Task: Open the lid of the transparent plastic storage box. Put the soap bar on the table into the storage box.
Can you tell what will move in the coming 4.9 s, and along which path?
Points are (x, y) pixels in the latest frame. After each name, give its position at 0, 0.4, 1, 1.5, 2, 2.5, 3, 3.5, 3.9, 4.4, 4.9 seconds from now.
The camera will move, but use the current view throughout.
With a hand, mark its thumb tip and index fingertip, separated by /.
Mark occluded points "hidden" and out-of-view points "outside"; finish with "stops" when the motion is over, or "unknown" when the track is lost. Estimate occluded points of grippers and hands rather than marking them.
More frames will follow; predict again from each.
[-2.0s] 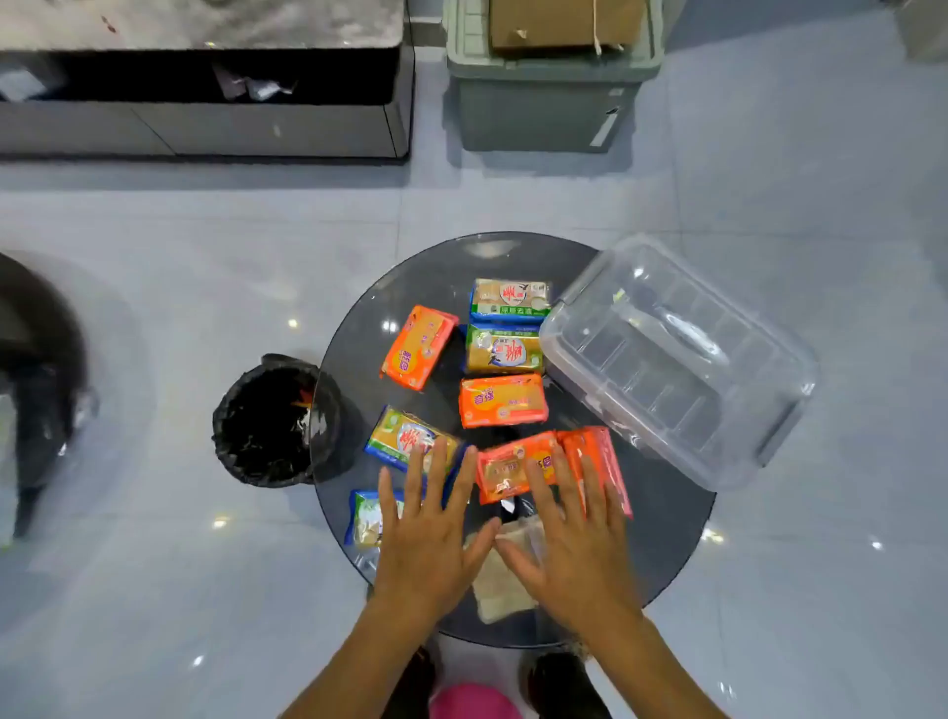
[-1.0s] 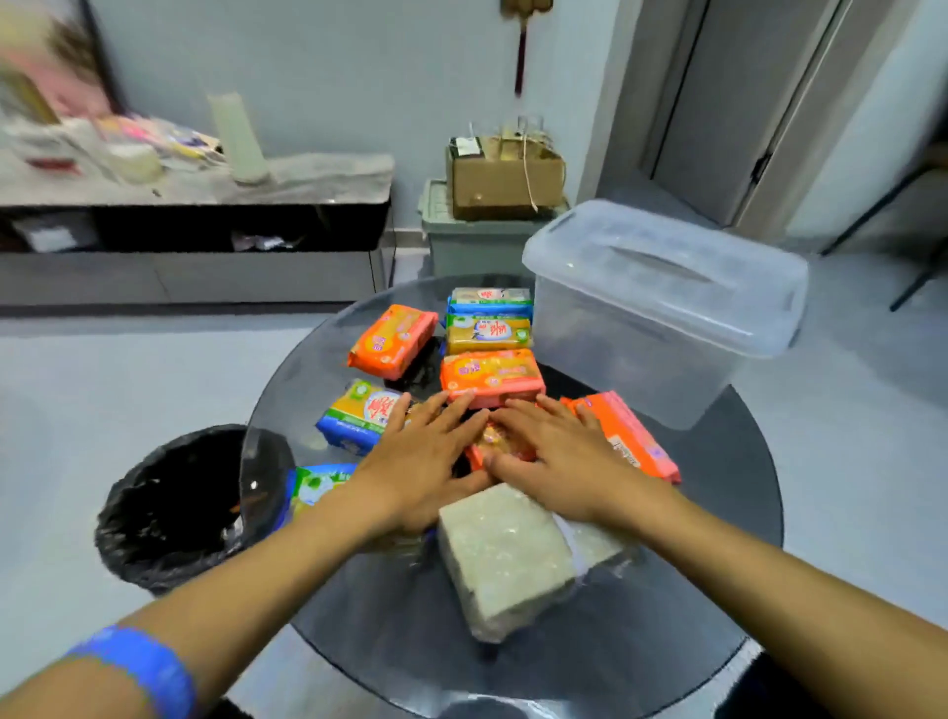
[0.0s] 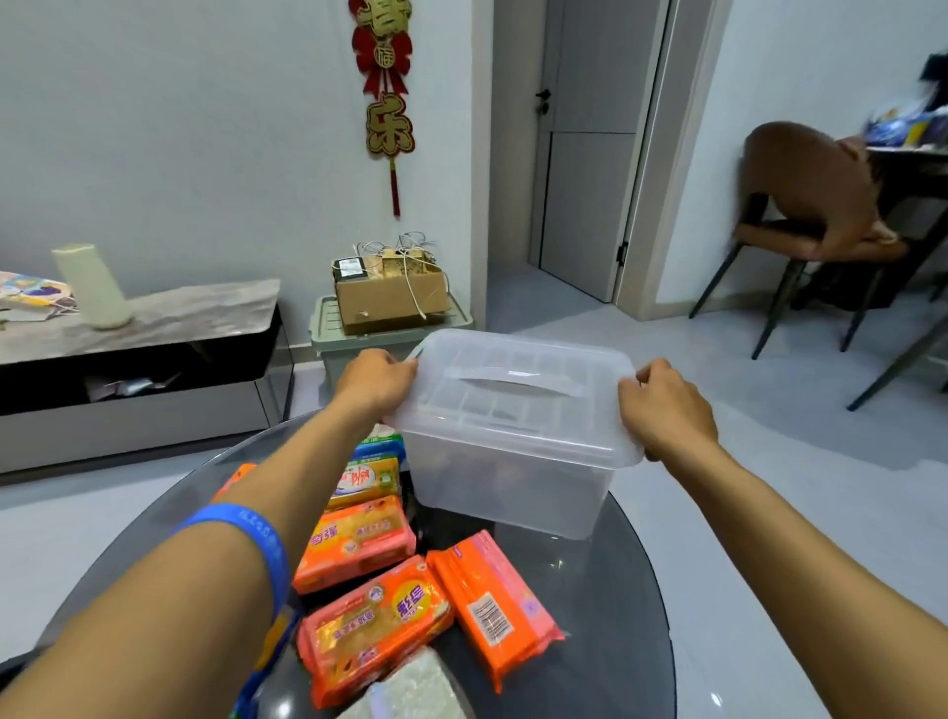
transparent plastic storage box: (511, 449) (504, 452) (506, 467) (504, 452) (450, 316) (423, 312) (497, 374) (527, 423) (525, 435) stops
transparent box lid with handle: (515, 391) (507, 394) (515, 399) (580, 322) (729, 369) (526, 471) (520, 515) stops
left hand: (414, 358)/(409, 377) (373, 383)/(379, 394) (437, 430)/(444, 410) (492, 477)/(500, 441) (436, 353)/(425, 356) (404, 343)/(403, 334) (478, 387)/(474, 384) (513, 428)/(512, 414) (460, 421)/(480, 404) (465, 415)/(484, 411) (411, 443)/(418, 391)
right hand: (631, 378)/(635, 384) (640, 434)/(632, 435) (516, 449)/(533, 431) (595, 383)/(615, 373) (717, 425)/(740, 419) (527, 521)/(538, 506) (654, 442)/(670, 411) (585, 447)/(590, 443) (581, 443)/(587, 442) (589, 446)/(599, 446) (576, 465)/(570, 417)

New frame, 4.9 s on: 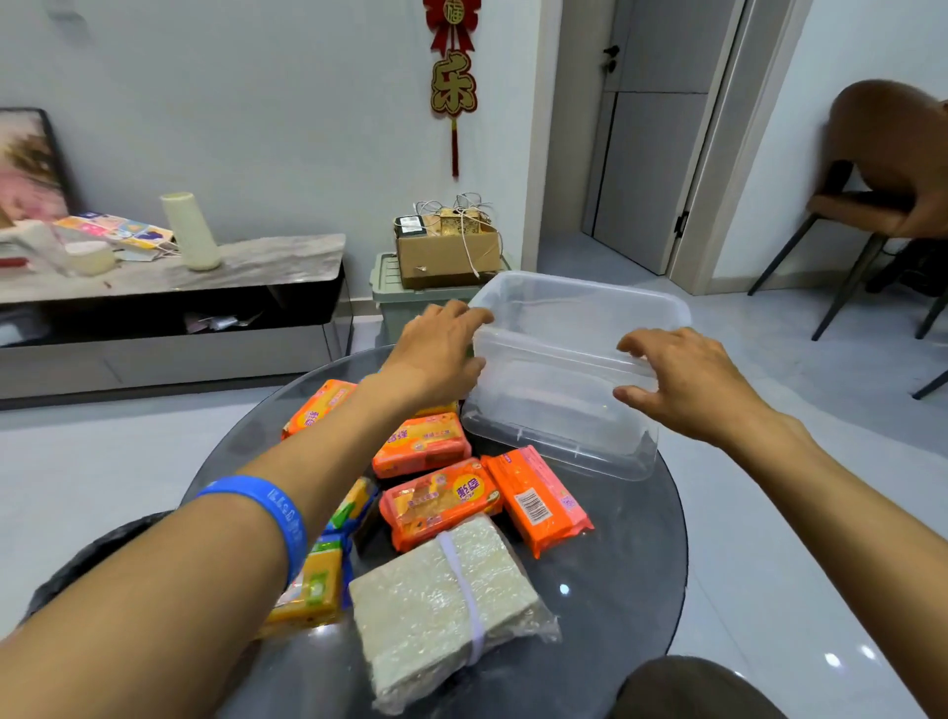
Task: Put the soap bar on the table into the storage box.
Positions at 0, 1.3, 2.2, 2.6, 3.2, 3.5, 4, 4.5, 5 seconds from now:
orange wrapped soap bar: (421, 443) (405, 396) (519, 384) (508, 398) stops
orange wrapped soap bar: (536, 498) (544, 469) (582, 392) (562, 387) (559, 399) stops
orange wrapped soap bar: (440, 501) (440, 501) (440, 501) (440, 501) (429, 506) (427, 507) (606, 279) (609, 390) (615, 408)
yellow soap bar in blue-edged wrapper: (350, 507) (350, 507) (350, 507) (350, 507) (350, 507) (339, 498) (471, 263) (531, 350) (512, 372)
left hand: (477, 358)/(484, 318) (430, 413)/(400, 393) (538, 370)/(526, 366) (528, 332)/(522, 334) (305, 491)/(350, 453) (305, 533)/(332, 477) (499, 293)/(467, 274) (552, 361)/(526, 341) (528, 293)/(515, 288)
right hand: (617, 389)/(615, 349) (522, 480)/(552, 439) (554, 384)/(571, 384) (567, 375)/(575, 377) (455, 504)/(431, 480) (446, 522)/(434, 489) (646, 301)/(599, 268) (623, 385)/(584, 372) (607, 335)/(576, 337)

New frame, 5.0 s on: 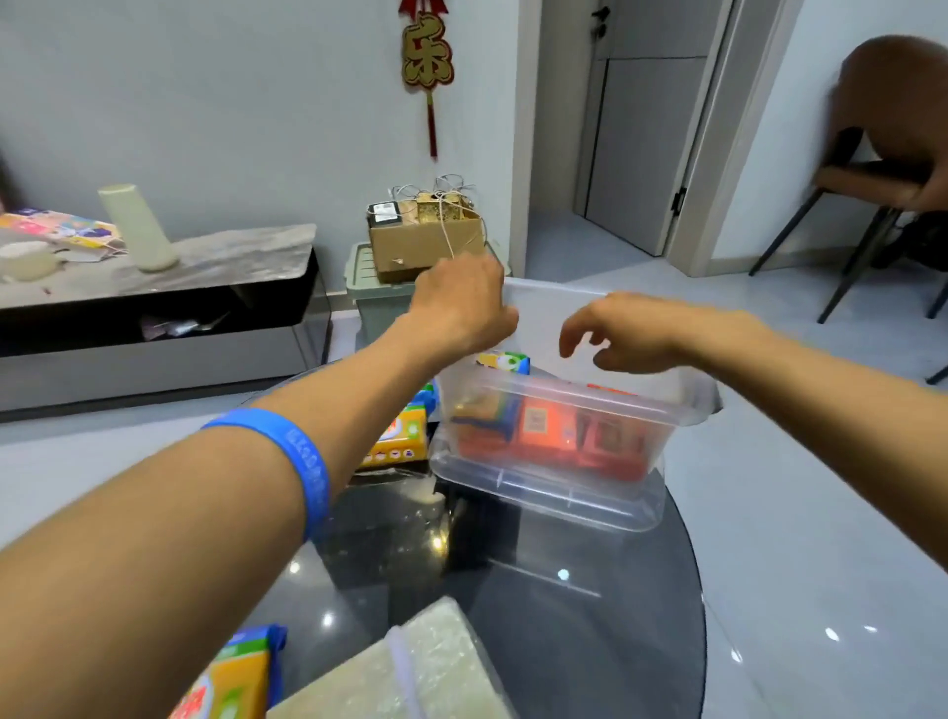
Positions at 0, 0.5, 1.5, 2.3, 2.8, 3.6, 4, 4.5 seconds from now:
orange wrapped soap bar: (261, 453) (261, 459) (347, 268) (548, 410) (539, 421) stops
yellow soap bar in blue-edged wrapper: (230, 680) (230, 680) (564, 290) (618, 422) (603, 444) stops
yellow wrapped soap bar: (394, 437) (394, 437) (394, 437) (394, 437) (394, 437) (373, 439) (298, 456) (222, 337)
pale soap bar in blue-green wrapper: (421, 397) (421, 397) (421, 397) (421, 397) (421, 397) (350, 389) (367, 405) (346, 283)
left hand: (498, 305)/(482, 297) (251, 468)/(257, 427) (383, 270)/(351, 235) (558, 387)/(539, 379) (491, 330)/(501, 335) (349, 469)/(342, 422) (273, 495)/(262, 457) (229, 366)/(199, 374)
right hand: (597, 353)/(559, 355) (256, 593)/(244, 558) (533, 302)/(586, 257) (588, 378)/(596, 368) (591, 354)/(587, 365) (353, 395)/(348, 376) (350, 427)/(368, 395) (289, 299)/(349, 234)

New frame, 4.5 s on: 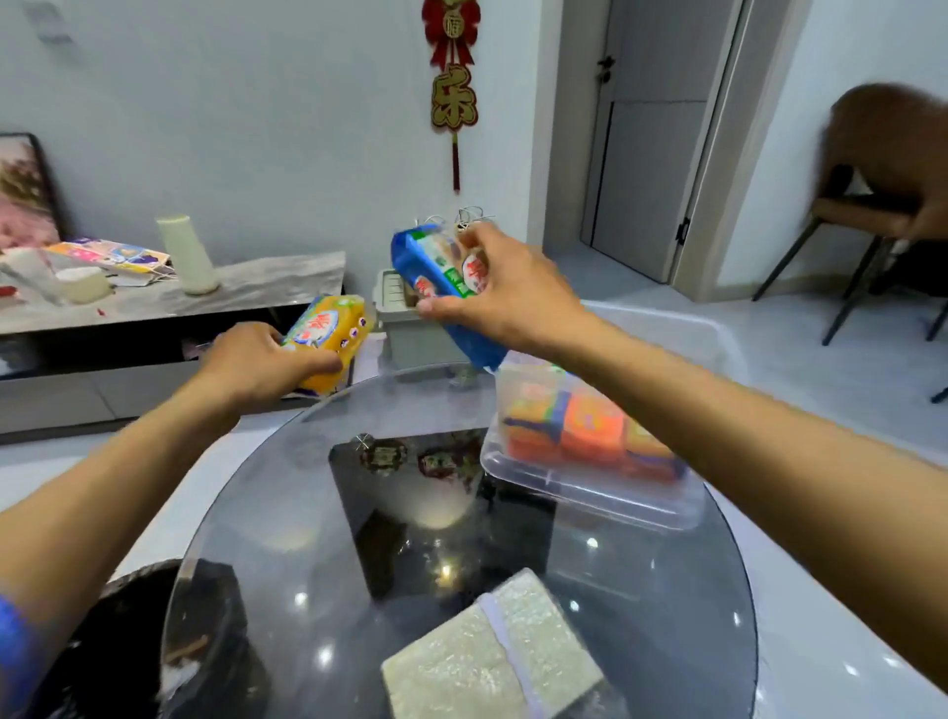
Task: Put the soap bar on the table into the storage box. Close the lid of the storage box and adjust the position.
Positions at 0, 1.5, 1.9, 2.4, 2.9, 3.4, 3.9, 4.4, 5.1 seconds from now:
transparent plastic storage box: (610, 403) (610, 403) (610, 403) (610, 403) (610, 403) (610, 403) (607, 397) (607, 391) (432, 435)
yellow wrapped soap bar: (326, 341) (532, 374) (535, 361) stops
pale soap bar in blue-green wrapper: (452, 292) (590, 392) (607, 390) stops
plastic-wrapped white soap bundle: (495, 655) (495, 655) (492, 687) (527, 505) (704, 354) (680, 391) (448, 499) stops
left hand: (342, 363)/(308, 372) (497, 344)/(514, 327) (487, 378)/(483, 357) (449, 398)/(455, 376) (617, 372)/(604, 390) (611, 370)/(573, 400) (519, 357)/(491, 336) (518, 377)/(513, 338) (304, 443)/(305, 400)
right hand: (413, 304)/(450, 253) (607, 371)/(595, 349) outside/(460, 592) (576, 570)/(494, 448) (717, 348)/(635, 324) (698, 380)/(611, 381) (717, 372)/(736, 359) (708, 393)/(700, 386) (557, 411)/(548, 406)

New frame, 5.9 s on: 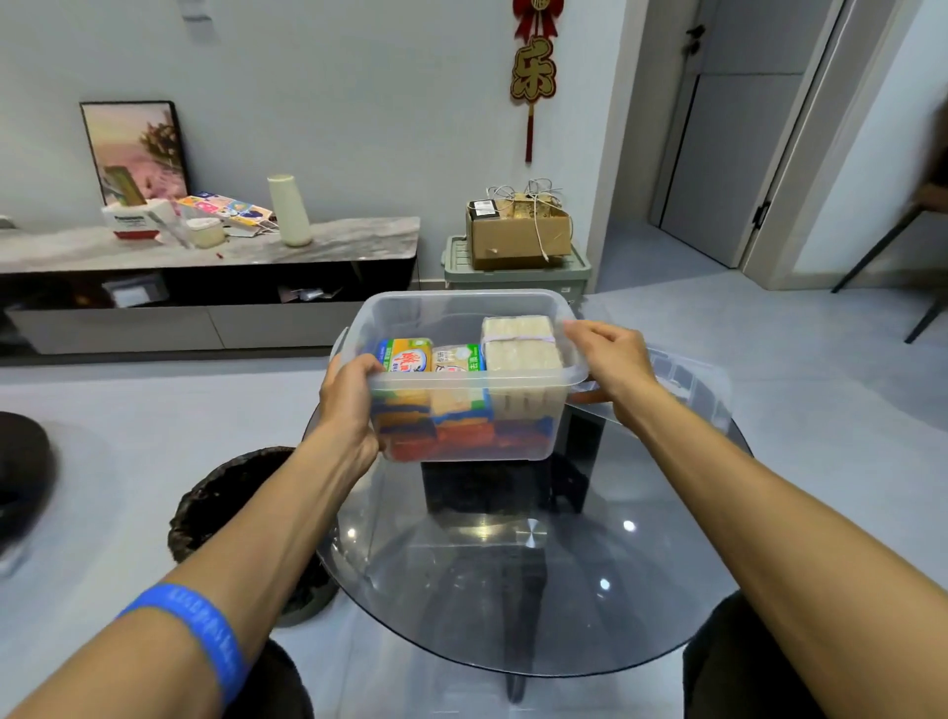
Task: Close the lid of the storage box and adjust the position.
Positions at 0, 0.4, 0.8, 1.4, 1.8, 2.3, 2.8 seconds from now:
transparent plastic storage box: (464, 377) (467, 375) (467, 375) (466, 392) (466, 392) (519, 382) (519, 379)
transparent box lid with handle: (659, 388) (650, 387) (676, 366) (455, 327) (456, 331) (517, 321) (519, 319)
left hand: (380, 375)/(382, 352) (378, 354)/(379, 351) (317, 346)/(372, 346) (337, 329)/(364, 342) (360, 342)/(357, 332) (424, 338)/(405, 321) (425, 341)/(435, 326)
right hand: (580, 324)/(567, 339) (636, 426)/(640, 415) (662, 388)/(672, 384) (485, 361)/(478, 340) (539, 336)/(524, 335) (612, 334)/(615, 351) (618, 333)/(620, 347)

